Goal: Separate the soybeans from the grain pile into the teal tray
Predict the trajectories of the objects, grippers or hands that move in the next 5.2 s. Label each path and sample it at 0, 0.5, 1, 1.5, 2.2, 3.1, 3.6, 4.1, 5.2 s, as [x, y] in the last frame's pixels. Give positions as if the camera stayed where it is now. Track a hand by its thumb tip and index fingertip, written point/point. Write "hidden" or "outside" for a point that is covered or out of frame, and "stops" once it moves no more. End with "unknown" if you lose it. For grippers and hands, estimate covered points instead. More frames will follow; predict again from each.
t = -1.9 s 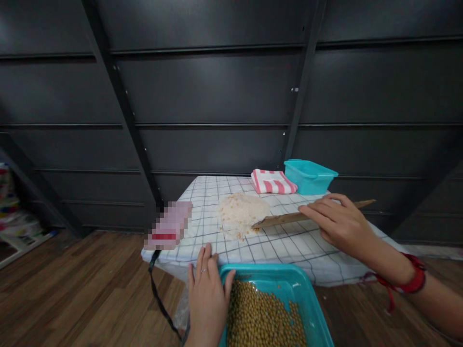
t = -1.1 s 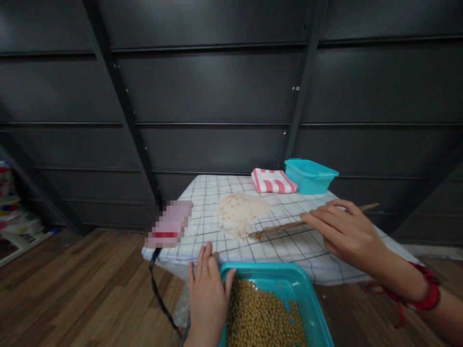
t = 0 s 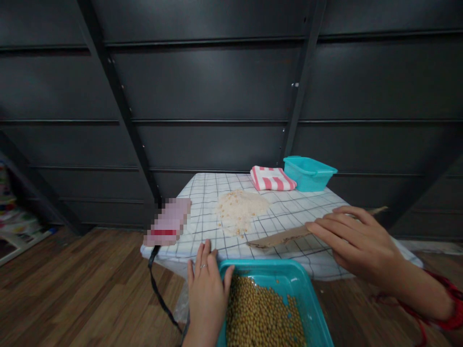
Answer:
brown cardboard strip: [305, 230] [304, 235] [304, 264] [291, 216] [291, 234] [293, 235] [293, 243] [309, 232] [298, 234]
right hand: [334, 230]/[306, 230] [332, 234]/[301, 233] [337, 271]/[306, 267] [308, 211]/[285, 208] [314, 230]/[289, 230] [313, 236]/[290, 236] [315, 242]/[292, 242] [335, 230]/[306, 230] [324, 234]/[295, 233]

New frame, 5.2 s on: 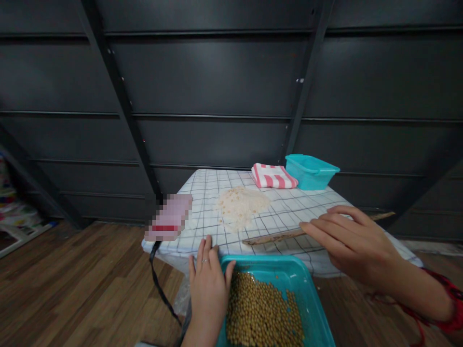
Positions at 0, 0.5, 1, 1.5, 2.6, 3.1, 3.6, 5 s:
brown cardboard strip: [304, 231] [311, 240] [324, 246] [299, 203] [318, 224] [325, 233] hidden [308, 238]
right hand: [332, 231]/[301, 230] [339, 239]/[310, 239] [364, 254]/[331, 252] [311, 198]/[295, 195] [344, 222]/[312, 218] [357, 233]/[322, 230] unknown

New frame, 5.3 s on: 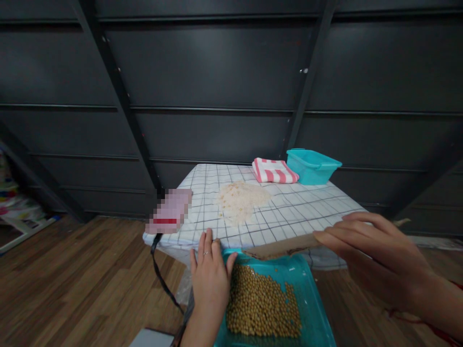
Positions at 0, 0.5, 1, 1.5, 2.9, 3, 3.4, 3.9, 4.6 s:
brown cardboard strip: [310, 241] [310, 226] [293, 231] [283, 224] [277, 181] [279, 182] [286, 184] [293, 189] [304, 203]
right hand: [341, 241]/[314, 243] [345, 226]/[311, 224] [319, 236]/[294, 234] [303, 236]/[284, 232] [289, 173]/[271, 170] [292, 174]/[273, 171] [299, 178]/[279, 174] [308, 184]/[286, 182] [322, 200]/[298, 193]

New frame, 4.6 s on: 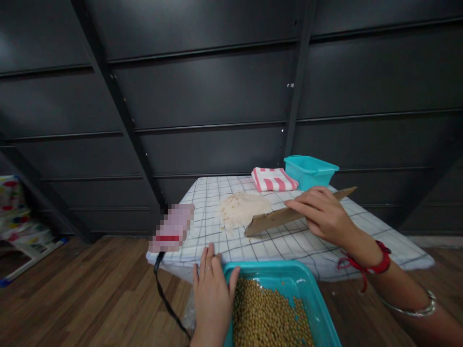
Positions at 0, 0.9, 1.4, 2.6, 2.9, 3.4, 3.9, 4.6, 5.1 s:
brown cardboard strip: [291, 214] [269, 212] [262, 233] [260, 181] [251, 183] [258, 179] [241, 185] [241, 192] [252, 203]
right hand: [308, 210]/[283, 206] [283, 211]/[259, 206] [261, 242]/[248, 234] [261, 176]/[249, 172] [250, 177]/[240, 176] [264, 173]/[247, 169] [246, 181]/[234, 182] [249, 185]/[237, 188] [266, 198]/[248, 202]

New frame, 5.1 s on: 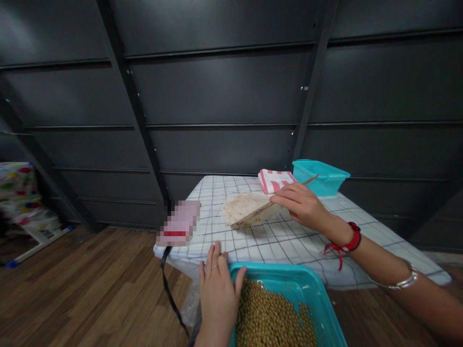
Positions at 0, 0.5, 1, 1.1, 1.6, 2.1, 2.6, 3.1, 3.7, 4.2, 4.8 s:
brown cardboard strip: [270, 204] [271, 213] [277, 214] [280, 218] [285, 219] [284, 222] [290, 224] [307, 216] [311, 229] [307, 231] [313, 238]
right hand: [284, 200]/[265, 203] [285, 212]/[265, 212] [293, 211]/[271, 211] [298, 213]/[276, 212] [306, 217]/[284, 216] [303, 218]/[284, 219] [311, 219]/[292, 220] [334, 216]/[308, 212] [338, 227]/[306, 219] [335, 228]/[301, 222] [346, 237]/[310, 232]

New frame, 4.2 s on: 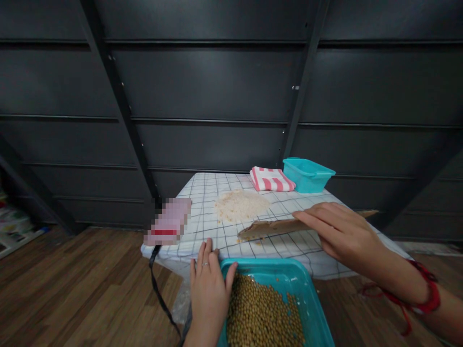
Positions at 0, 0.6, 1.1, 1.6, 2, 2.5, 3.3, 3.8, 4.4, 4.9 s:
brown cardboard strip: [297, 226] [302, 232] [305, 228] [303, 236] [307, 247] [318, 239] [316, 256] [289, 228] [289, 238] [307, 247]
right hand: [323, 222]/[292, 217] [333, 230]/[299, 226] [336, 229]/[301, 224] [334, 233]/[302, 233] [327, 245]/[306, 247] [342, 241]/[315, 238] [335, 264]/[322, 261] [300, 227]/[282, 226] [298, 241]/[283, 239] [331, 242]/[307, 243]

